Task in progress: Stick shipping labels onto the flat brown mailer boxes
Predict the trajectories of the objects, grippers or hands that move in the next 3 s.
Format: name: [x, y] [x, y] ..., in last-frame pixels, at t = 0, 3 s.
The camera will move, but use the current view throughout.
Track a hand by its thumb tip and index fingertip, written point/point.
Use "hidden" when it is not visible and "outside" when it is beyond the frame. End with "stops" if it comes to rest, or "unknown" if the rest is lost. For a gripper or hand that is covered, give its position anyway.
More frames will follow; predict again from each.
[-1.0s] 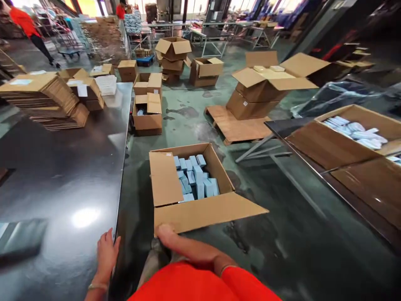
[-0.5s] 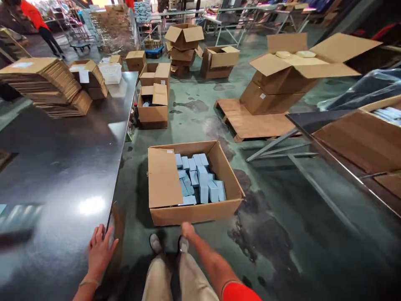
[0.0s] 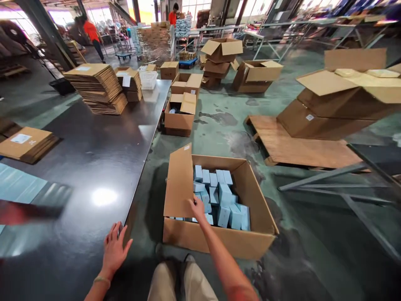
left hand: [126, 237]/[126, 228] [136, 185]/[140, 182]

